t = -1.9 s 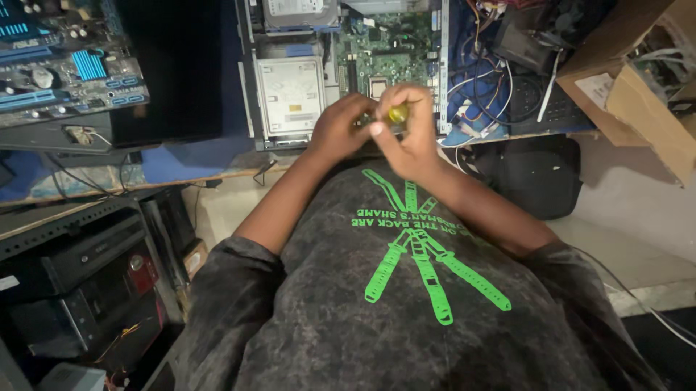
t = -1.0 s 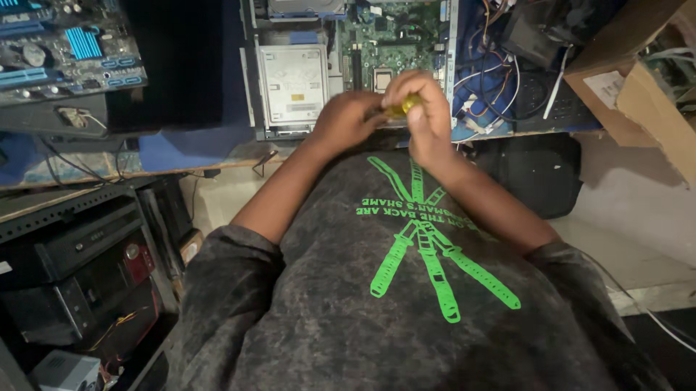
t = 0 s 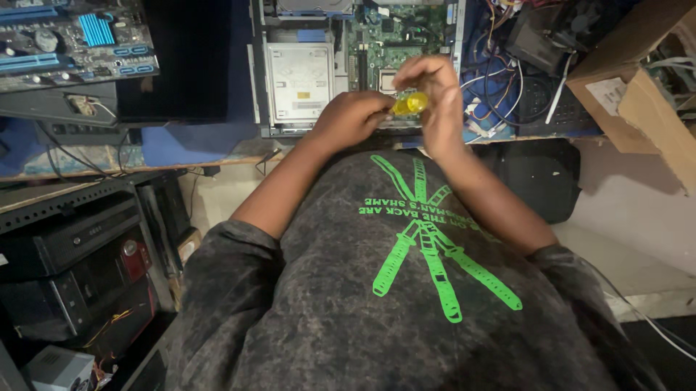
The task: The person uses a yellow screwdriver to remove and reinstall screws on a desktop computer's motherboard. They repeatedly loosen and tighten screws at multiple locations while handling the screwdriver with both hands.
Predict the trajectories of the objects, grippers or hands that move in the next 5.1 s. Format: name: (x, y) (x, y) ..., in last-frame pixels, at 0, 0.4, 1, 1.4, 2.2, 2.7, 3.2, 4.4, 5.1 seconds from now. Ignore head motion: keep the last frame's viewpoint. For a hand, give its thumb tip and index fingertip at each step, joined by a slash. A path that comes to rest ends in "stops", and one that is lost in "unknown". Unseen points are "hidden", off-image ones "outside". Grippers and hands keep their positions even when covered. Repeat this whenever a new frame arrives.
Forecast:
yellow screwdriver: (408, 104) (386, 89) (303, 141) (243, 117) (265, 62) (255, 81) (271, 83) (276, 74) (275, 75)
small silver screw: hidden hidden hidden hidden (315, 89) (142, 18) (80, 38) hidden hidden
left hand: (386, 118)/(393, 105) (385, 116)/(382, 103) (345, 134)/(343, 124) (297, 114)/(293, 105) (247, 107)/(245, 94) (246, 113)/(243, 100) (261, 117)/(259, 104) stops
right hand: (457, 93)/(415, 79) (416, 86)/(414, 86) (376, 125)/(367, 121) (347, 114)/(343, 115) (316, 91)/(316, 85) (157, 23)/(139, 8) (86, 44)/(79, 33) outside unknown

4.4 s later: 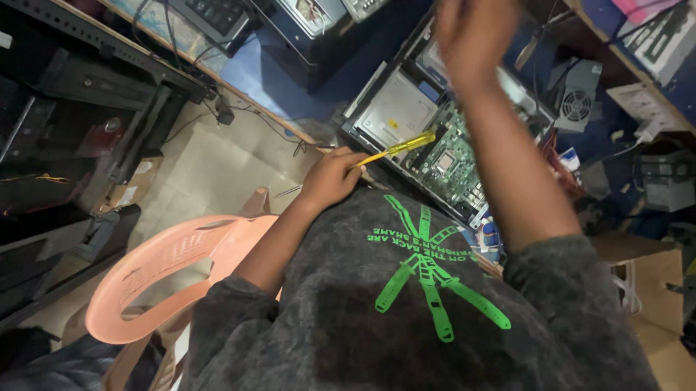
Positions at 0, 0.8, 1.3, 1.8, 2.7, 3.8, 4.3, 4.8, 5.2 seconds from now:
yellow screwdriver: (398, 149) (394, 148) (395, 144) (397, 142) (472, 209) (482, 287) (453, 267) (454, 270) (448, 270)
left hand: (360, 168)/(368, 156) (357, 168)/(364, 157) (359, 166)/(364, 154) (362, 164)/(367, 152) (437, 191)/(445, 187) (446, 253)/(455, 257) (428, 243)/(435, 246) (428, 246)/(434, 248) (424, 246)/(429, 246)

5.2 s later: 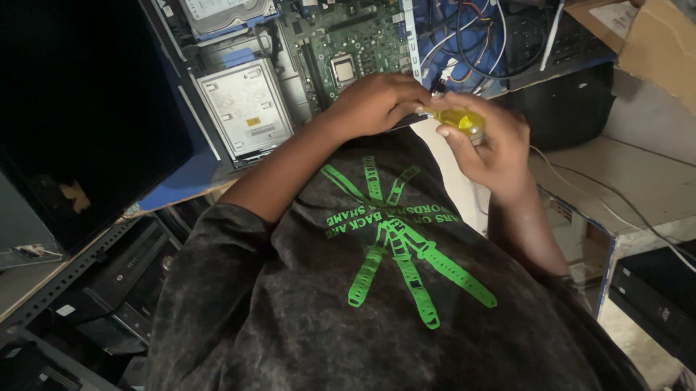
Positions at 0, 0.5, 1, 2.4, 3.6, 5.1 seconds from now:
yellow screwdriver: (455, 118) (432, 118) hidden (397, 124) (384, 129) (388, 160)
left hand: (421, 109)/(427, 102) (418, 121)/(421, 109) (397, 124)/(412, 111) (391, 121)/(395, 100) (373, 129)/(380, 118) (382, 160)/(400, 152)
right hand: (440, 126)/(451, 94) (465, 132)/(455, 126) (414, 130)/(424, 145) (379, 152)/(392, 137) (397, 158)/(375, 129) (437, 114)/(437, 117)

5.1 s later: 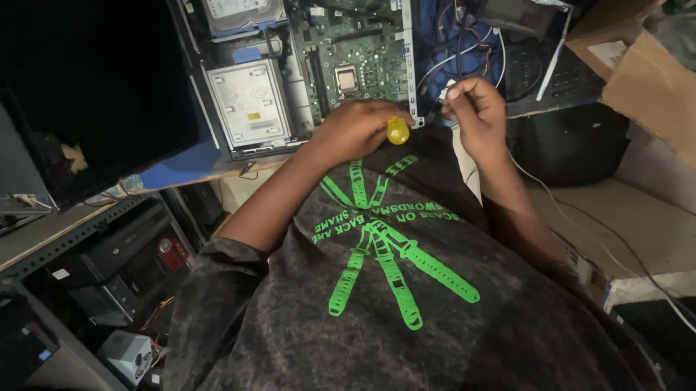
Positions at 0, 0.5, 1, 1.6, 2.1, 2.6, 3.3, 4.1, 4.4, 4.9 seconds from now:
yellow screwdriver: (397, 130) (395, 134) (399, 134) (397, 135) (371, 132) (333, 170) (281, 184) (267, 162) (229, 114) (373, 24)
left hand: (390, 132)/(410, 122) (390, 135)/(406, 128) (392, 135)/(399, 121) (391, 132)/(395, 124) (386, 134)/(391, 119) (369, 153)/(367, 138) (313, 157)/(301, 152) (285, 141)/(275, 135) (289, 100)/(285, 89) (360, 45)/(363, 26)
right hand: (453, 92)/(453, 96) (448, 97)/(447, 99) (395, 152)/(391, 119) (400, 145)/(397, 108) (440, 90)/(440, 69) (410, 69)/(389, 79) (351, 31)/(353, 25) (121, 17)/(157, 11) (201, 111)/(189, 99) (344, 39)/(348, 8)

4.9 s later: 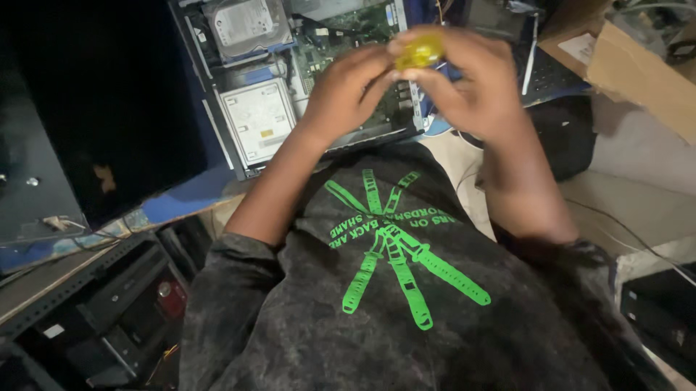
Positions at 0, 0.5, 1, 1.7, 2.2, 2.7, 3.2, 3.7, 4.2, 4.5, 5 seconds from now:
yellow screwdriver: (416, 54) (440, 23) (434, 27) (435, 30) (444, 19) (435, 8) outside outside outside outside outside
left hand: (394, 76)/(396, 58) (414, 48)/(417, 29) (414, 49)/(415, 36) (415, 49)/(417, 38) (419, 45)/(420, 31) (420, 35)/(421, 23) (422, 25)/(423, 7) (408, 15)/outside (406, 7)/outside (417, 21)/(414, 5) (421, 18)/(412, 11)
right hand: (401, 69)/(405, 40) (432, 30)/(430, 9) (425, 35)/(427, 14) (423, 38)/(426, 12) (458, 17)/(434, 27) outside/(433, 14) outside/(418, 2) outside outside outside outside

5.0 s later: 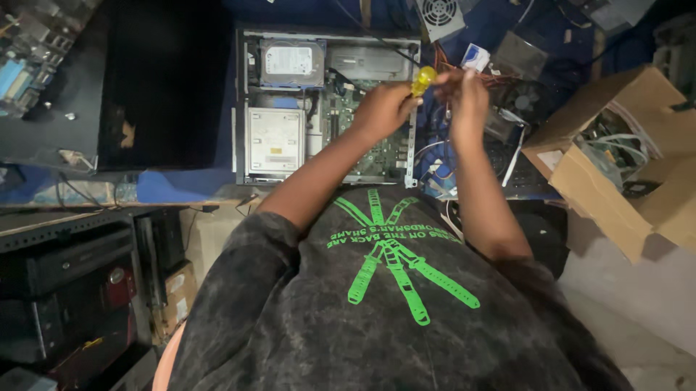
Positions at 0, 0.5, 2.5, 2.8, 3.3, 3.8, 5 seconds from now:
yellow screwdriver: (422, 81) (380, 95) (275, 209) (283, 175) (312, 119) (313, 114) (350, 88)
left hand: (421, 102)/(415, 95) (398, 108)/(392, 101) (304, 187)/(301, 182) (314, 159)/(311, 153) (336, 115)/(334, 112) (336, 111)/(333, 108) (365, 98)/(353, 91)
right hand: (474, 72)/(443, 79) (461, 136)/(448, 142) (246, 58)/(266, 59) (403, 112)/(401, 108) (444, 170)/(443, 161) (443, 169)/(442, 162) (433, 152)/(430, 147)

